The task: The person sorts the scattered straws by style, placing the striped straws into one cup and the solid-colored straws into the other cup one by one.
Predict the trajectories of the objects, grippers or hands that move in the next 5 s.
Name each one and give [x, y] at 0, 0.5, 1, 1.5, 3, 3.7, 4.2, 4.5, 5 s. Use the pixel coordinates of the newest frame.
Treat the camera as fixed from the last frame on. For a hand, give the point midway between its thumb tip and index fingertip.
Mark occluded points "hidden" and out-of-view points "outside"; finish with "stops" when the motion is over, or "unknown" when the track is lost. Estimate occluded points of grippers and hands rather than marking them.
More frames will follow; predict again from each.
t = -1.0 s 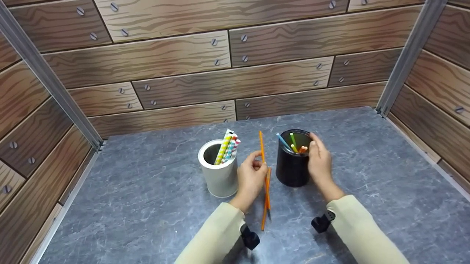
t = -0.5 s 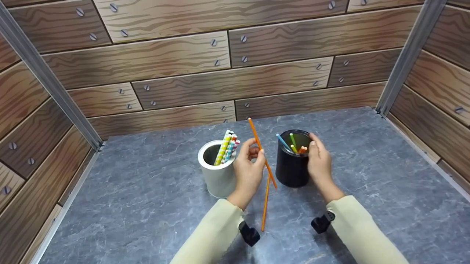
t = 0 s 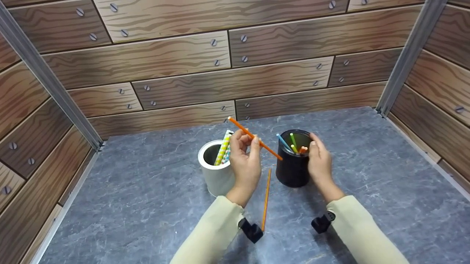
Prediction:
solid orange straw: [256, 139] [257, 133] [265, 137] [281, 143] [286, 139] stops
left hand: [259, 138] [261, 135] [267, 137] [282, 142] [273, 168] [271, 185] [272, 188] [270, 189] [269, 194]

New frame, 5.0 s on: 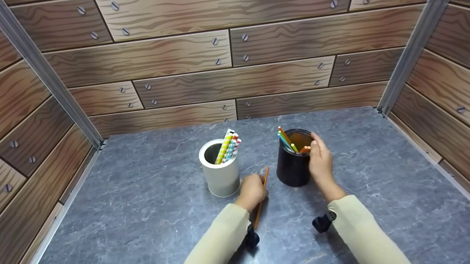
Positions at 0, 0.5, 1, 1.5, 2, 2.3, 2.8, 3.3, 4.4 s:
solid orange straw: [261, 199] [261, 201] [263, 196] [264, 185] [265, 169] [267, 156] [269, 140] [272, 127] [286, 136]
left hand: [269, 193] [271, 191] [271, 187] [269, 178] [269, 163] [270, 154] [272, 140] [276, 128] [287, 134]

